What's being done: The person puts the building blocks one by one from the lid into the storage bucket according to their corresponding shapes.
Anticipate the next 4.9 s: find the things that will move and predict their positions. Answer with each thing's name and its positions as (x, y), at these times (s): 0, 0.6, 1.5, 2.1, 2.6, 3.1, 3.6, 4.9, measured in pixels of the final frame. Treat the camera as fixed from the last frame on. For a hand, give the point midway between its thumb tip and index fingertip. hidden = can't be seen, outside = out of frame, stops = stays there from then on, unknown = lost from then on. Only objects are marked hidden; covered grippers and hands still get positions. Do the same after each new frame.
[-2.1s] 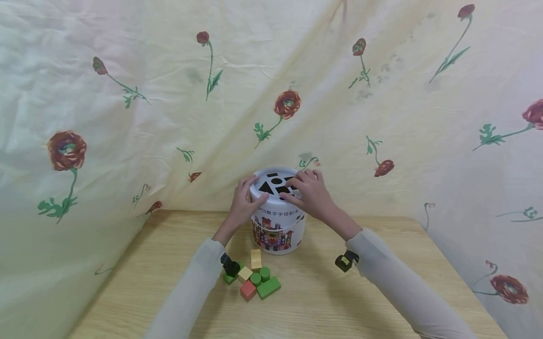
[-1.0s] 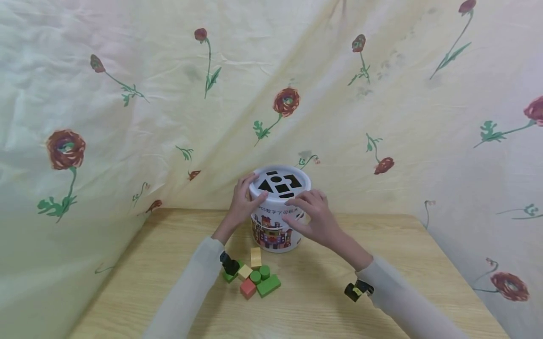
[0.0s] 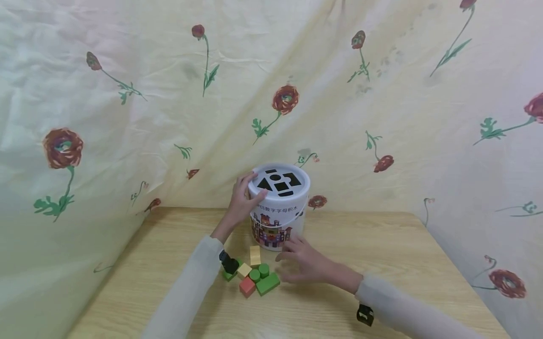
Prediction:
green rectangular block: (268, 283) (268, 283) (271, 282) (283, 272) (281, 252) (282, 228) (284, 188) (276, 163)
right hand: (288, 270) (285, 279) (288, 279) (293, 270) (291, 250) (293, 225) (296, 186) (285, 158)

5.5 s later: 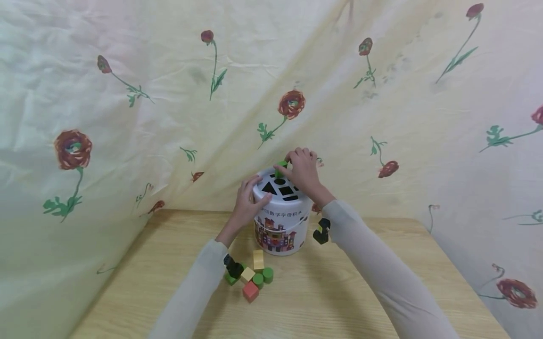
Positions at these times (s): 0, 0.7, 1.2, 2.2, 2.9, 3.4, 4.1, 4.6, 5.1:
right hand: (289, 164) (287, 165) (288, 168) (289, 166) (290, 182) (295, 220) (285, 264) (281, 272) (277, 275)

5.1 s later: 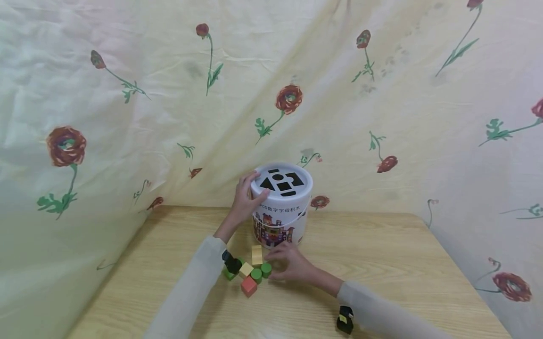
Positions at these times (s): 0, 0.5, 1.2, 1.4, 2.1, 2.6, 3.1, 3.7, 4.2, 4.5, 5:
green cylinder block: (266, 269) (266, 270) (267, 266) (267, 260) (279, 222) (282, 188) (282, 169) (283, 167) (281, 169) stops
right hand: (275, 270) (275, 272) (276, 268) (276, 260) (289, 223) (293, 189) (292, 170) (293, 166) (292, 168) stops

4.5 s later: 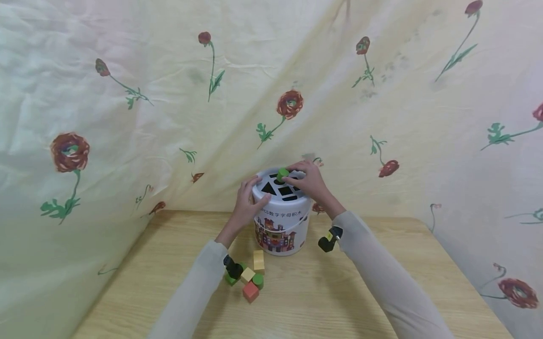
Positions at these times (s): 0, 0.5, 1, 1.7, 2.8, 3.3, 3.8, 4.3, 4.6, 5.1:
right hand: (293, 174) (291, 175) (292, 175) (292, 176) (292, 219) (279, 252) (266, 276) (259, 292) stops

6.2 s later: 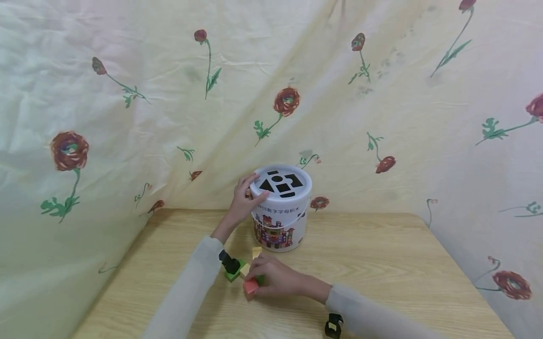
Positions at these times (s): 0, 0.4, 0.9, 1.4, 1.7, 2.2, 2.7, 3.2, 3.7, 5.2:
red cube block: (251, 286) (254, 271) (262, 253) (274, 227) (281, 207) (287, 183) (288, 180) (287, 181) (286, 183) hidden
right hand: (258, 289) (262, 273) (271, 254) (283, 228) (291, 207) (296, 184) (297, 179) (297, 181) (296, 182) (293, 188)

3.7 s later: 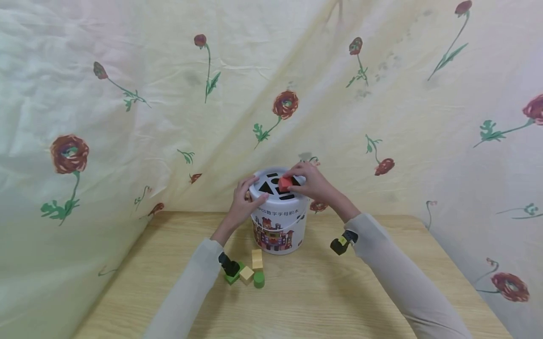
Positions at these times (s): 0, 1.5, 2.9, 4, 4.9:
right hand: (295, 184) (292, 190) (275, 254) (267, 281) (267, 282)

